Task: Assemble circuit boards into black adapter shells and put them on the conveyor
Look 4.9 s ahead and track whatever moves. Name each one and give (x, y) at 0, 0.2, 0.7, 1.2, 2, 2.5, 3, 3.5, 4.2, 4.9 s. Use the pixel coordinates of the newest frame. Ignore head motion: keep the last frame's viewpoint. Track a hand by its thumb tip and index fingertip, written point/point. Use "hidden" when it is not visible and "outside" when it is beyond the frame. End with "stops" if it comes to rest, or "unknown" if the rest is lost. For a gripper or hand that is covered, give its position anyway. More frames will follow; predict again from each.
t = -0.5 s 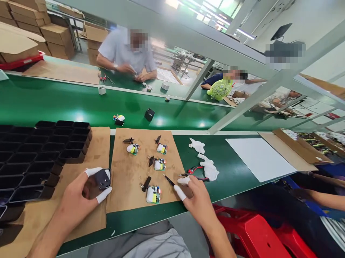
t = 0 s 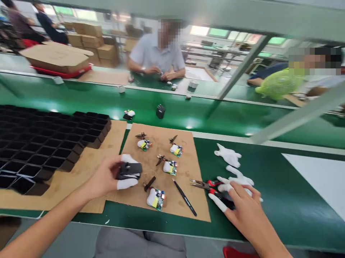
black adapter shell: (129, 171) (137, 170) (135, 163) (144, 174) (139, 166) (131, 161) (136, 167) (137, 166) (140, 163) (144, 164)
red and black pliers: (211, 188) (209, 177) (180, 166) (165, 171) (167, 176) (169, 170) (166, 173) (165, 174) (165, 173) (169, 172)
circuit board with black plug cap: (136, 172) (142, 161) (145, 162) (153, 175) (144, 167) (136, 160) (142, 164) (143, 164) (146, 161) (151, 160)
left hand: (136, 184)/(130, 171) (149, 170)/(146, 164) (139, 169)/(140, 152) (141, 177)/(149, 159) (142, 166)/(137, 164) (128, 159)/(130, 156) (132, 160)/(138, 157) (133, 158)/(140, 156) (131, 160)/(140, 161) (132, 158)/(143, 159)
right hand: (215, 194)/(216, 190) (218, 185)/(218, 187) (175, 171)/(176, 172) (153, 187)/(163, 151) (167, 178)/(176, 172) (173, 170)/(179, 178) (176, 173)/(176, 181) (175, 177)/(175, 183) (160, 175)/(169, 179) (178, 175)/(176, 179)

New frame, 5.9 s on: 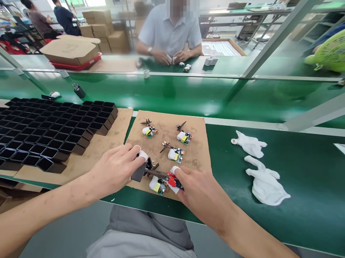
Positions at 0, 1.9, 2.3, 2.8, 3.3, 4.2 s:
black adapter shell: (139, 171) (188, 144) (155, 137) (137, 146) (145, 156) (141, 150)
red and black pliers: (170, 178) (205, 160) (205, 156) (208, 149) (213, 149) (213, 144)
circuit board with black plug cap: (148, 166) hidden hidden (145, 143) (147, 147) hidden
left hand: (122, 164)/(137, 166) (209, 163)/(193, 137) (167, 148)/(156, 129) (148, 153)/(136, 138) (147, 151)/(141, 144) (148, 155)/(141, 144)
right hand: (186, 185)/(179, 187) (184, 158)/(196, 166) (188, 155)/(213, 163) (202, 148)/(212, 154) (211, 151)/(216, 156) (213, 148)/(215, 152)

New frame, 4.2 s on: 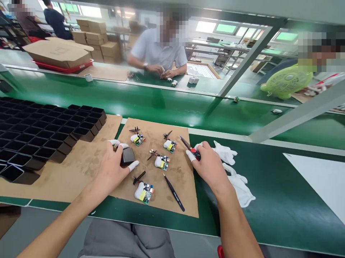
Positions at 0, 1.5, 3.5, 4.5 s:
black adapter shell: (127, 156) (140, 157) (100, 125) (131, 157)
red and black pliers: (194, 151) (171, 168) (207, 161) (197, 167)
circuit board with black plug cap: hidden (148, 158) (179, 143) (174, 154)
left hand: (134, 161)/(127, 150) (135, 156)/(144, 150) (103, 138)/(103, 134) (140, 161)/(135, 151)
right hand: (194, 155)/(195, 158) (180, 170)/(177, 173) (211, 171)/(215, 173) (194, 163)/(203, 174)

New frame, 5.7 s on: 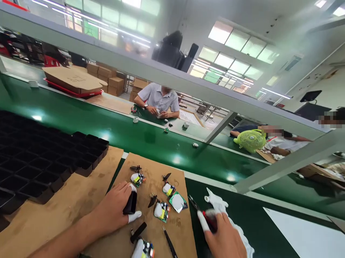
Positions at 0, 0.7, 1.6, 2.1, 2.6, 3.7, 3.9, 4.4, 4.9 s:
black adapter shell: (130, 203) (127, 202) (136, 222) (132, 218) (131, 218) (130, 214) (130, 213) (132, 217) (131, 217)
circuit board with black plug cap: (169, 189) (169, 189) (163, 215) (145, 225) (141, 226) (142, 218) (141, 219) (145, 225) (143, 222)
left hand: (137, 210)/(132, 200) (135, 210)/(128, 201) (141, 242)/(144, 210) (139, 234)/(142, 205) (138, 231)/(142, 205) (139, 236)/(143, 205) (139, 236)/(142, 203) (137, 235)/(145, 202) (139, 231)/(144, 203)
right hand: (207, 219)/(206, 219) (165, 182)/(168, 175) (167, 231)/(164, 193) outside/(152, 202) (136, 256)/(149, 206) (137, 242)/(147, 200) (136, 239)/(144, 200) (139, 253)/(151, 203) (139, 240)/(147, 202)

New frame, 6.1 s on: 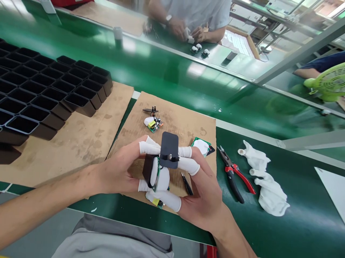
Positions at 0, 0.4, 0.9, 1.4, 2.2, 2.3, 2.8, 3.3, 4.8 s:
black adapter shell: (149, 171) (151, 169) (153, 169) (153, 170) (154, 161) (155, 161) outside hidden outside
circuit board with black plug cap: (160, 176) (159, 175) (162, 174) (160, 173) (159, 161) (159, 162) hidden hidden hidden
left hand: (161, 189)/(164, 161) (162, 184)/(162, 162) (163, 182)/(166, 159) (161, 177)/(167, 158) (164, 183)/(164, 151) (164, 185)/(166, 149) unknown
right hand: (151, 190)/(156, 159) (151, 191)/(161, 158) (159, 171)/(165, 151) (162, 166)/(164, 155) (153, 172)/(159, 147) (169, 165)/(161, 148) unknown

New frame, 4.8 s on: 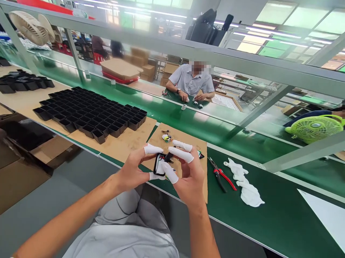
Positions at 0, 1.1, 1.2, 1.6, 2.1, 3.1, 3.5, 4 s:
black adapter shell: (157, 164) (189, 165) (188, 166) (183, 164) (167, 158) (157, 162) (154, 161) (147, 160)
circuit board with black plug cap: (161, 166) (184, 151) (182, 151) (179, 149) (164, 145) (150, 147) (147, 147) (144, 149)
black tweezers: (194, 183) (194, 183) (194, 183) (194, 183) (191, 180) (173, 167) (175, 170) (177, 169)
left hand: (163, 175)/(164, 152) (190, 171)/(181, 158) (193, 171)/(182, 159) (188, 168)/(179, 158) (173, 163)/(161, 155) (161, 168)/(150, 157) (158, 167)/(149, 156) (151, 162)/(140, 159)
right hand: (165, 163)/(169, 149) (193, 166)/(184, 164) (190, 168)/(182, 166) (188, 165)/(173, 161) (188, 174)/(187, 175) (177, 167)/(174, 177) (170, 166)/(166, 171) (172, 165)/(165, 161)

